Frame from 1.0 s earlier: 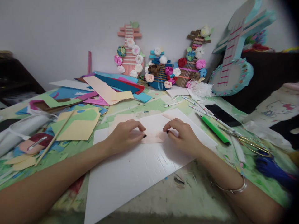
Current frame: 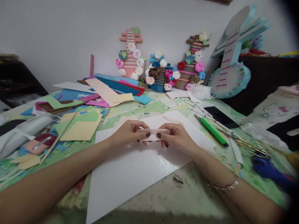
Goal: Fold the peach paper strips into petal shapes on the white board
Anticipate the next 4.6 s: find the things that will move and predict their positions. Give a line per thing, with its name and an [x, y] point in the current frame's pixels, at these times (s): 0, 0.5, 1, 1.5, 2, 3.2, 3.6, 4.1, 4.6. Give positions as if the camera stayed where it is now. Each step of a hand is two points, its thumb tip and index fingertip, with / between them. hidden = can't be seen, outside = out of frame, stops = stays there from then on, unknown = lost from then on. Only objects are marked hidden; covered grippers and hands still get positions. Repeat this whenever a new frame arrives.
left hand: [151, 135]/[151, 134] [147, 134]/[151, 130] [142, 131]/[147, 132] [150, 132]/[150, 129] [151, 134]/[148, 138] [153, 136]/[152, 138] [152, 136]/[151, 139] [151, 132]/[148, 136] [152, 133]/[149, 139]
right hand: [158, 135]/[158, 135] [165, 133]/[163, 129] [167, 134]/[166, 132] [160, 135]/[161, 130] [160, 134]/[160, 128] [155, 135]/[154, 136] [155, 136]/[154, 137] [165, 127]/[164, 130] [159, 132]/[159, 133]

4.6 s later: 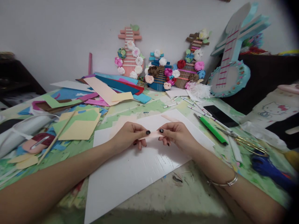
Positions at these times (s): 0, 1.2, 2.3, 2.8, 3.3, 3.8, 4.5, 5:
folded peach paper petal: [154, 134] [155, 133] [153, 136] [154, 129] [155, 135] [151, 128] [155, 130] [153, 130]
folded peach paper petal: [170, 118] [170, 118] [170, 118] [170, 118] [170, 120] [163, 116] [153, 126] [152, 127]
left hand: [151, 132]/[149, 138] [149, 133]/[146, 130] [147, 130]/[145, 128] [147, 128]/[147, 124] [146, 139]/[150, 129] [145, 133]/[150, 129] [150, 131]/[150, 128] [149, 131]/[148, 130]
right hand: [159, 131]/[158, 132] [162, 130]/[163, 132] [161, 131]/[161, 130] [167, 128]/[165, 126] [179, 123]/[179, 123] [172, 119]/[172, 118] [164, 126]/[165, 125] [162, 127]/[162, 126]

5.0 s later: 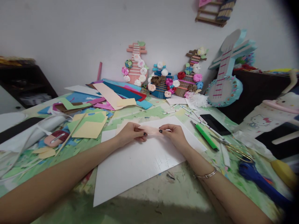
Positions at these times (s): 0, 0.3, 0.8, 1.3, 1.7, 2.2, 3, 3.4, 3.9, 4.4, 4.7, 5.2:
folded peach paper petal: [152, 134] [151, 133] [150, 134] [149, 134] [150, 134] [152, 135] [151, 136] [151, 136] [152, 137] [150, 136] [150, 136] [150, 139]
folded peach paper petal: [151, 130] [151, 130] [153, 125] [152, 128] [150, 132] [152, 133] [151, 133] [151, 133] [152, 134] [150, 133] [150, 134] [150, 137]
left hand: [149, 134]/[147, 133] [147, 135]/[147, 134] [143, 134]/[146, 132] [143, 135]/[146, 131] [143, 135]/[146, 127] [143, 135]/[150, 131] [145, 135]/[146, 136] [143, 135]/[146, 134] [142, 137]/[148, 134] [143, 135]/[146, 132] [143, 136]/[147, 135] [147, 138]/[150, 139]
right hand: [160, 131]/[160, 130] [160, 131]/[159, 130] [161, 131]/[159, 130] [161, 131]/[159, 130] [162, 134]/[158, 132] [162, 135]/[158, 133] [160, 137]/[158, 137] [163, 138]/[158, 139] [161, 140]/[156, 131] [161, 138]/[156, 132] [158, 138]/[155, 135] [158, 141]/[155, 140]

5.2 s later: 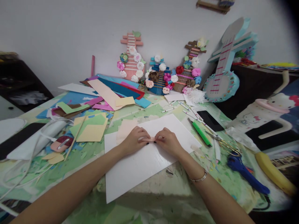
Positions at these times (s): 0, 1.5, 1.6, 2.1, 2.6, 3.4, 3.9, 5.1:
folded peach paper petal: [150, 140] [149, 136] [149, 136] [149, 135] [153, 133] [152, 134] [168, 125] [172, 126]
folded peach paper petal: [150, 139] [149, 136] [149, 136] [149, 135] [153, 133] [152, 133] [168, 125] [172, 125]
left hand: [148, 139]/[151, 140] [143, 134]/[146, 133] [144, 134]/[147, 135] [146, 136]/[149, 137] [144, 133]/[145, 135] [146, 134]/[146, 131] [127, 125]/[124, 122] [119, 123]/[116, 124]
right hand: [158, 140]/[155, 140] [156, 137]/[151, 136] [155, 137]/[151, 136] [157, 138]/[151, 134] [160, 137]/[157, 130] [160, 133]/[160, 131] [175, 126]/[174, 124] [175, 126]/[174, 121]

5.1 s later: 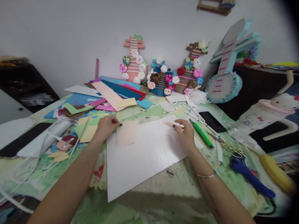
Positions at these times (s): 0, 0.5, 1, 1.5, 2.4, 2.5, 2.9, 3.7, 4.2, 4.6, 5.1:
peach paper square: [128, 131] [145, 133] [155, 133] [154, 137] [152, 142] [152, 142] [151, 146] [149, 147] stops
left hand: [121, 124]/[118, 124] [141, 130]/[137, 131] [143, 134]/[145, 126] [148, 141]/[152, 142] [148, 148]/[151, 153] [147, 147]/[151, 153] [148, 146]/[149, 144] [147, 148]/[149, 146] [147, 147]/[149, 146] [144, 146]/[147, 146] [143, 145]/[147, 147]
right hand: [176, 126]/[175, 122] [157, 143]/[152, 142] [162, 138]/[156, 133] [162, 145]/[154, 134] [160, 146]/[155, 150] [161, 145]/[155, 150] [157, 146]/[152, 145] [154, 147]/[151, 146] [154, 147]/[152, 147] stops

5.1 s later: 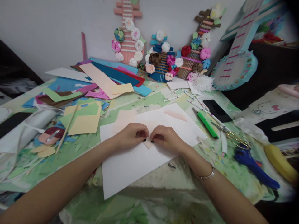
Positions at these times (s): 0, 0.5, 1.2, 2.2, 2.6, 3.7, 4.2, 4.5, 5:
peach paper square: [149, 141] [148, 141] [146, 135] [146, 135] [146, 134] stops
left hand: [142, 137]/[147, 139] [143, 137]/[147, 140] [148, 164]/[149, 148] [151, 168]/[150, 147] [150, 167]/[150, 147] [149, 166]/[152, 147] [153, 171]/[152, 147] [153, 170]/[152, 147] [160, 167]/[155, 146]
right hand: [155, 139]/[150, 141] [154, 140]/[148, 143] [154, 141]/[149, 139] [154, 141]/[151, 140] [154, 141]/[152, 139] [156, 140]/[153, 135] [162, 140]/[152, 126] [156, 141]/[152, 126] [157, 140]/[153, 125]

